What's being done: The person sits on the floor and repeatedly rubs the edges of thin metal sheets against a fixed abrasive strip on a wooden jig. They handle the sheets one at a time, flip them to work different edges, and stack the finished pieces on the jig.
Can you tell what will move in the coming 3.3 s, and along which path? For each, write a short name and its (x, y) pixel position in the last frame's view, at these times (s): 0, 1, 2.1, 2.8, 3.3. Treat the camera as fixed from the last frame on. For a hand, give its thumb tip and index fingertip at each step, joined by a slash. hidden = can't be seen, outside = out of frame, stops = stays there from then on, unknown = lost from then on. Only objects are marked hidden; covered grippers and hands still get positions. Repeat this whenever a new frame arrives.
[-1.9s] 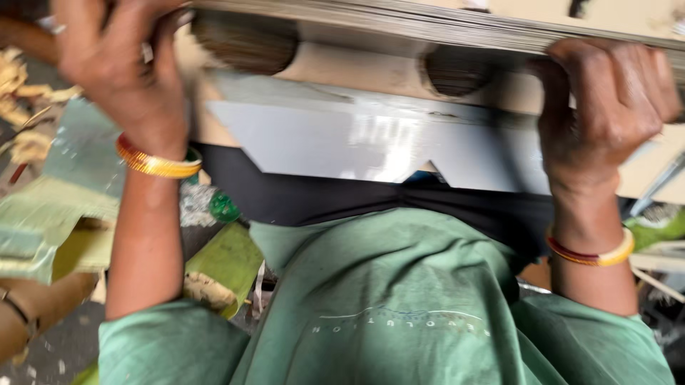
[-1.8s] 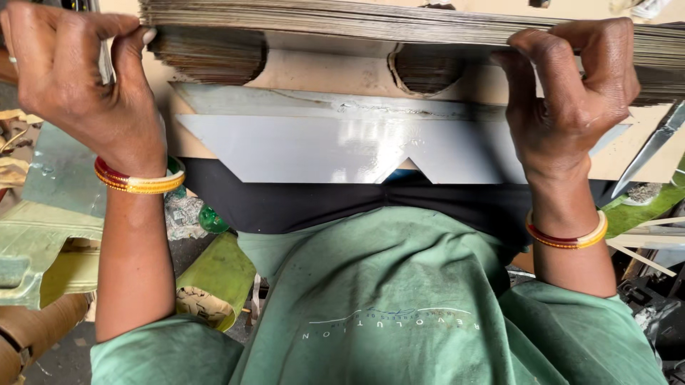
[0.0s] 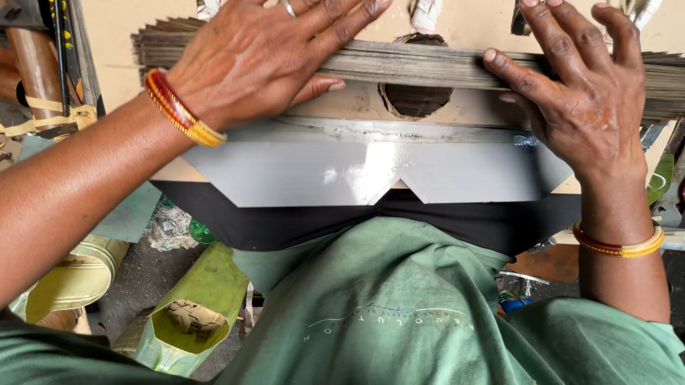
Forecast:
light grey notched metal sheet: (398, 166) (398, 166) (402, 170) (412, 189) (409, 169)
left hand: (336, 84)/outside (371, 112)/(410, 58) (382, 183)/(372, 128) (392, 179)/(398, 128) (382, 184)/(379, 119)
right hand: (506, 95)/(487, 63) (509, 106)/(517, 61) (415, 187)/(439, 133) (415, 192)/(462, 143) (411, 196)/(437, 134)

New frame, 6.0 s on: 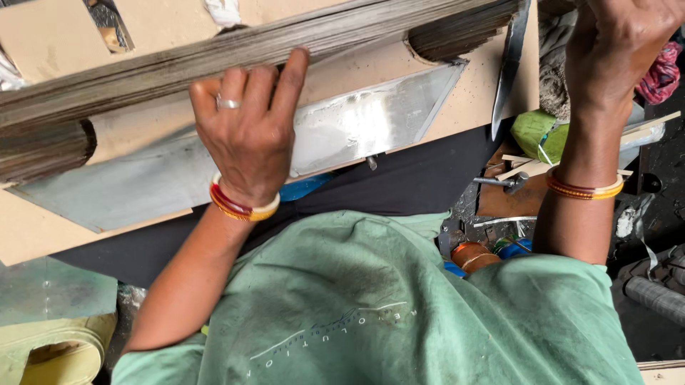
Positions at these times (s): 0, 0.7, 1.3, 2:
light grey notched metal sheet: (321, 66) (290, 65) (284, 84) (283, 86)
left hand: (278, 80)/(295, 54) (243, 93)/(253, 58) (233, 131)/(222, 89) (251, 116)/(243, 76)
right hand: (607, 2)/(589, 4) outside (506, 16)/outside (508, 22)/(527, 11)

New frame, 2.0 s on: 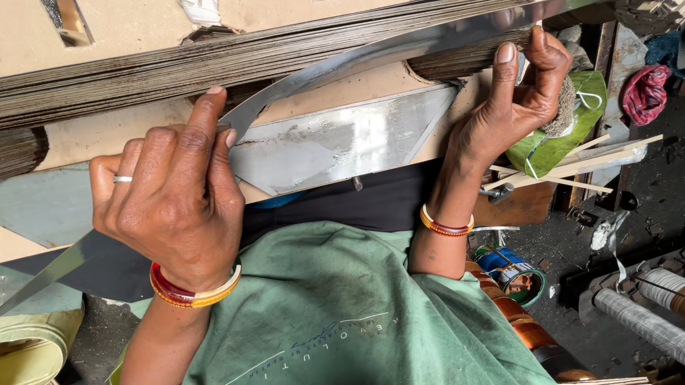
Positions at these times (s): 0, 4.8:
light grey notched metal sheet: (262, 102) (223, 56)
left hand: (222, 137)/(213, 97) (155, 74)/(167, 60)

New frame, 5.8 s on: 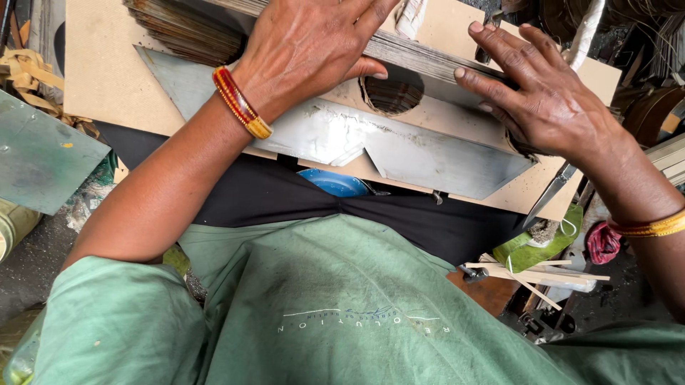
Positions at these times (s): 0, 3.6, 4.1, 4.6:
right hand: (484, 108)/(454, 79) (367, 14)/outside (427, 87)/(477, 67) (425, 102)/(471, 77)

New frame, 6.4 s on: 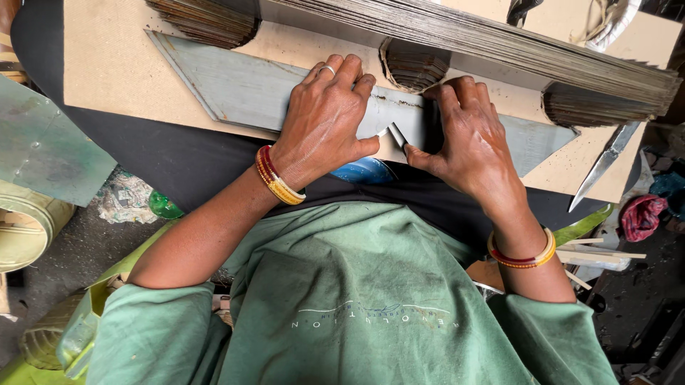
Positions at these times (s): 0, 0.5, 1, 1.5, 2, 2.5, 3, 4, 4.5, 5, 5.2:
stained grey notched metal sheet: (392, 110) (394, 112) (382, 113) (395, 118) (386, 129) (382, 128) (379, 123) (379, 115) (386, 111) stops
steel knife: (606, 161) (606, 161) (606, 161) (606, 161) (606, 161) (606, 161) (612, 151) (549, 232) (423, 218) (392, 217) (389, 215)
left hand: (366, 137)/(361, 86) (370, 143)/(370, 84) (350, 146)/(364, 88) (349, 159)/(375, 89) (331, 163)/(360, 95) (332, 172)/(353, 101) (329, 156)/(348, 90) (355, 156)/(377, 95) (366, 156)/(391, 94) (364, 147)/(398, 84) (363, 145)/(399, 82)
right hand: (411, 153)/(436, 94) (404, 151)/(435, 94) (595, 162)/(602, 151) (567, 165)/(574, 134) (547, 172)/(556, 141) (554, 166)/(556, 141) (586, 147)/(649, 141) (517, 223)/(542, 221) (404, 203)/(411, 208) (384, 213)/(385, 212) (377, 214)/(377, 212)

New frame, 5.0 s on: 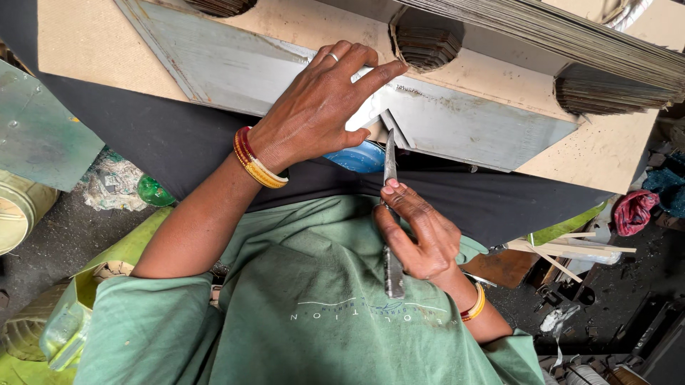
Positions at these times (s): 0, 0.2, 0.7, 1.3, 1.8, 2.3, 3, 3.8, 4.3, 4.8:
stained grey notched metal sheet: (385, 97) (387, 98) (386, 97) (392, 90) (384, 102) (382, 114) (383, 117) outside outside outside
steel knife: (391, 209) (387, 208) (401, 205) (413, 192) (671, 182) (578, 150) stops
left hand: (362, 133)/(402, 62) (361, 130)/(403, 61) (364, 125)/(404, 53) (368, 118)/(387, 52) (357, 133)/(380, 69) (361, 148)/(379, 73) (367, 121)/(395, 104) outside unknown
right hand: (382, 204)/(383, 203) (374, 205)/(375, 202) (387, 196)/(389, 197) (399, 187)/(401, 179) (643, 179)/(658, 171) (439, 157)/(498, 98) (436, 134)/(459, 121) (486, 88)/(496, 84) (474, 59)/(485, 49) (478, 61)/(484, 48)

